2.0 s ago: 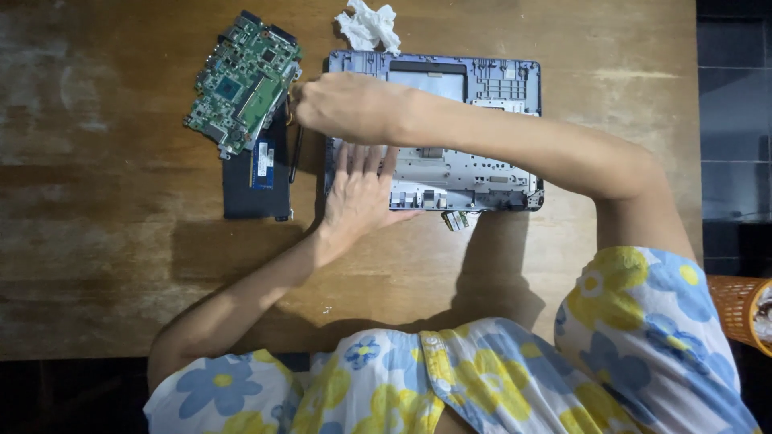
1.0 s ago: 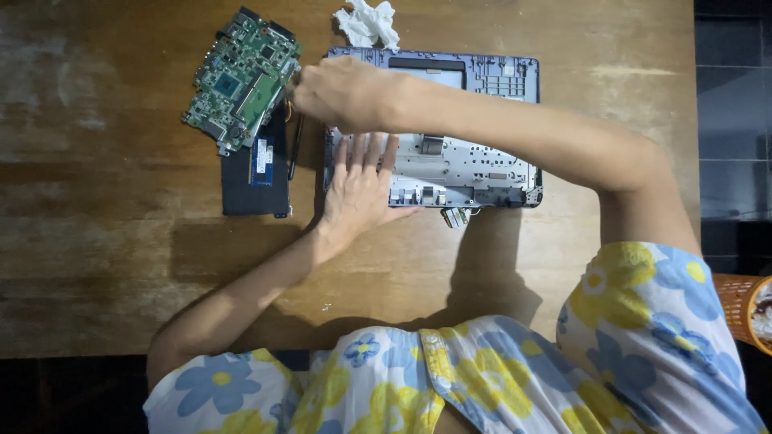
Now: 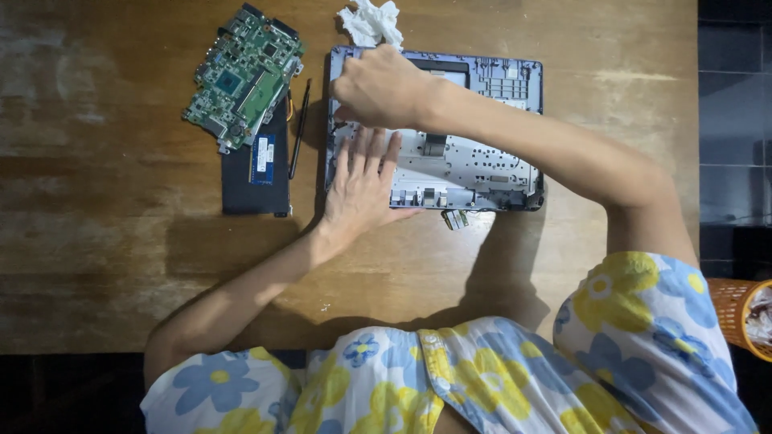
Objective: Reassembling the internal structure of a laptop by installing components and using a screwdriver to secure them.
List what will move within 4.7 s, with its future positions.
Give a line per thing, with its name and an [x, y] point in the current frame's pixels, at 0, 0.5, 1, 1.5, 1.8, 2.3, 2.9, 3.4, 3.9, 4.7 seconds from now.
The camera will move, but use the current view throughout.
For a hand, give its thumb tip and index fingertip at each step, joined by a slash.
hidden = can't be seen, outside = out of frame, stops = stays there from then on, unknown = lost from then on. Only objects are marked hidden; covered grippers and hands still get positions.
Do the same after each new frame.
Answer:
green motherboard: [242, 77] [242, 77] [253, 69] [251, 72] [249, 73] [250, 70] [265, 85] stops
red-handled screwdriver: hidden [396, 120] [388, 148] [416, 159] stops
gray touchpad assembly: hidden hidden hidden hidden [283, 44] [302, 99] [345, 119] [286, 63] [289, 53] [322, 56]
thin black brush: [299, 129] [299, 129] [299, 129] [299, 129] [299, 129] [299, 129] [299, 129] [299, 129] [299, 164] hidden
left hand: [425, 214]/[396, 133] [407, 206]/[404, 150] [295, 86]/[245, 32] [297, 93]/[252, 41] [274, 95]/[244, 42] [224, 64]/[223, 38] [259, 103]/[241, 77] [262, 59]/[267, 35] [267, 52]/[275, 33] [307, 73]/[301, 29]
right hand: [335, 114]/[370, 99] [410, 129]/[413, 121] [384, 144]/[396, 127] [306, 67]/[302, 64] [301, 57]/[292, 66] [354, 50]/[331, 65] [389, 88]/[394, 98] [367, 42]/[367, 21] [303, 112]/[321, 124] [340, 182]/[337, 179]

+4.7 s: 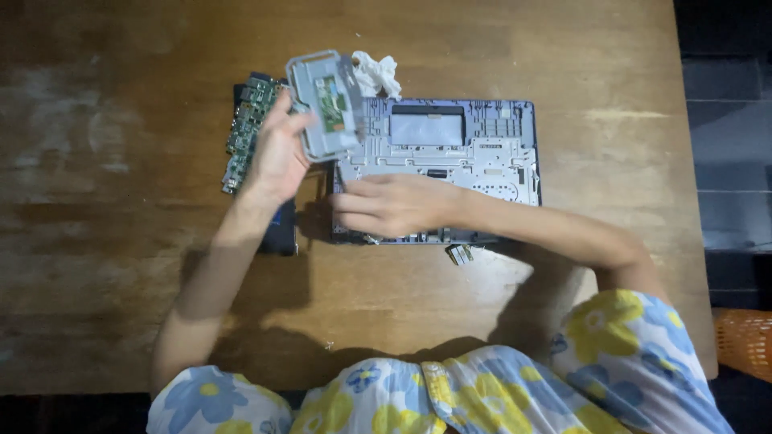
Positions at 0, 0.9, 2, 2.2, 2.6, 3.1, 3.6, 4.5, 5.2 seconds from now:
gray touchpad assembly: [327, 106] [408, 151] [402, 148] [401, 148] [399, 145] [403, 150] stops
thin black brush: hidden [467, 109] [440, 157] [424, 177] [441, 168] [450, 159] [452, 149] [455, 148] [446, 162]
left hand: [313, 121]/[308, 84] [400, 164]/[373, 129] [381, 164]/[367, 124] [379, 161]/[364, 126] [379, 158]/[363, 122] [383, 162]/[368, 123] [386, 163]/[385, 128] stops
right hand: [343, 220]/[341, 217] [435, 113]/[430, 117] [417, 165]/[418, 173] [410, 180]/[416, 188] [419, 170]/[425, 179] [434, 151]/[420, 158] [434, 141]/[433, 136] [443, 138]/[443, 146] [431, 156]/[433, 164]

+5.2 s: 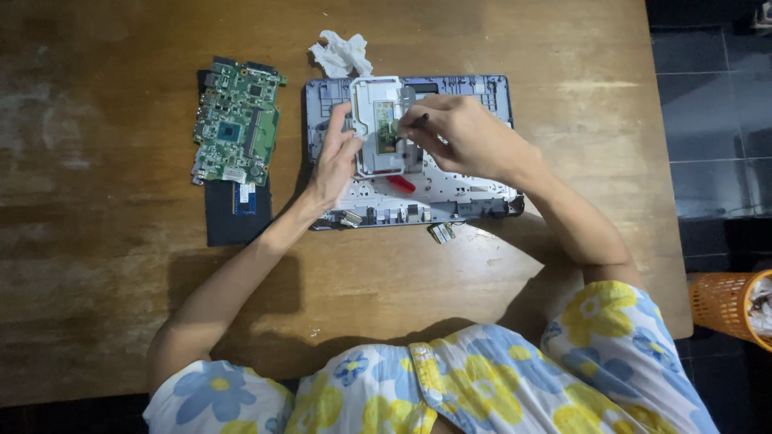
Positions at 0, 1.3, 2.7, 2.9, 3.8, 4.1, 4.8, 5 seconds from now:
thin black brush: [414, 124] [433, 88] [418, 97] [412, 103] [410, 109] [417, 100] [411, 113] [398, 143]
right hand: [406, 130]/[409, 138] [421, 92]/[419, 90] [397, 98]/[394, 102] [400, 107]/[394, 114] [390, 115]/[386, 119] [400, 102]/[396, 109] [392, 122]/[393, 129] [384, 154]/[395, 162]

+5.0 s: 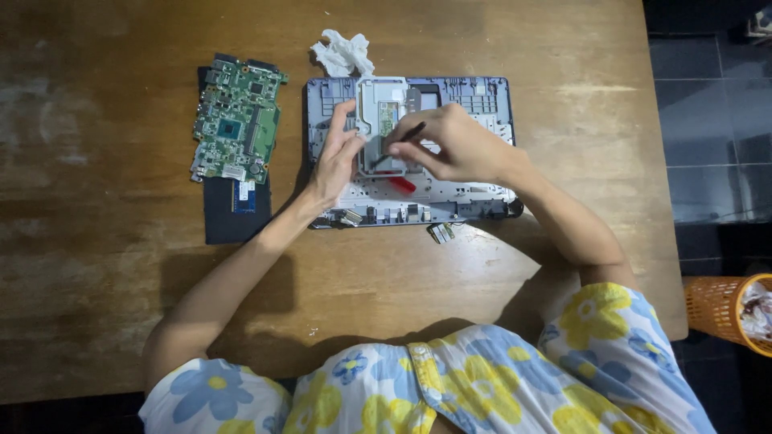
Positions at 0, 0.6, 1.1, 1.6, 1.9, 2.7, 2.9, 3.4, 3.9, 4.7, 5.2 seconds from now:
thin black brush: [401, 141] [401, 139] [403, 143] [406, 147] [414, 134] [401, 154] [407, 147] [432, 106] [435, 104] [432, 93] [435, 97]
right hand: [386, 151]/[397, 160] [389, 154]/[396, 162] [388, 157]/[397, 163] [393, 155]/[400, 162] [402, 142]/[415, 149] [382, 173]/[388, 178] [388, 159]/[398, 166] [423, 114]/[418, 109] [428, 108]/[421, 109] [425, 95]/[421, 94] [419, 100]/[410, 102]

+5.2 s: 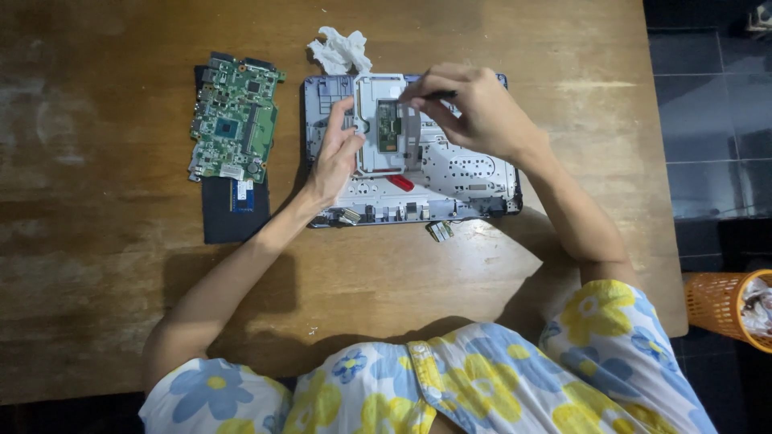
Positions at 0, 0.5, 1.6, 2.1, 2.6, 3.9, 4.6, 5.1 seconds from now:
gray touchpad assembly: [386, 124] [386, 123] [388, 125] [387, 124] [387, 123] [386, 123] [321, 99] [305, 101]
thin black brush: [432, 96] [429, 116] [432, 89] [425, 102] [420, 107] [437, 96] [469, 60] [398, 90]
left hand: [362, 138]/[355, 99] [363, 136]/[356, 99] [364, 138]/[358, 100] [361, 140]/[357, 99] [363, 138]/[357, 98] [363, 138]/[355, 98] [307, 102]/[317, 84] [291, 106]/[297, 88]
right hand: [415, 99]/[406, 102] [415, 124]/[408, 135] [414, 90]/[408, 93] [418, 104]/[403, 116] [403, 114]/[398, 112] [433, 100]/[418, 107] [456, 53]/[448, 67] [391, 94]/[387, 98]

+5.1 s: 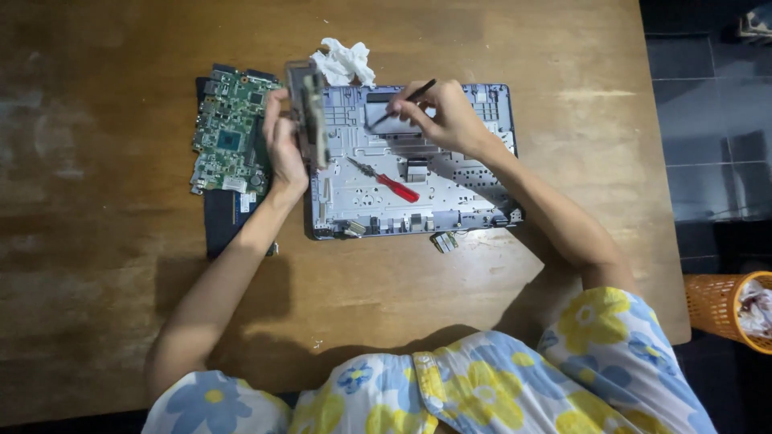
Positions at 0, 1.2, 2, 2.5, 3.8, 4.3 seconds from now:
thin black brush: [402, 104] [431, 81] [446, 77] hidden [396, 96] [398, 93]
right hand: [395, 108]/[391, 112] [429, 86]/[424, 88] [445, 76]/[444, 84] [456, 55]/[450, 66] [390, 107]/[396, 116] [389, 100]/[390, 110]

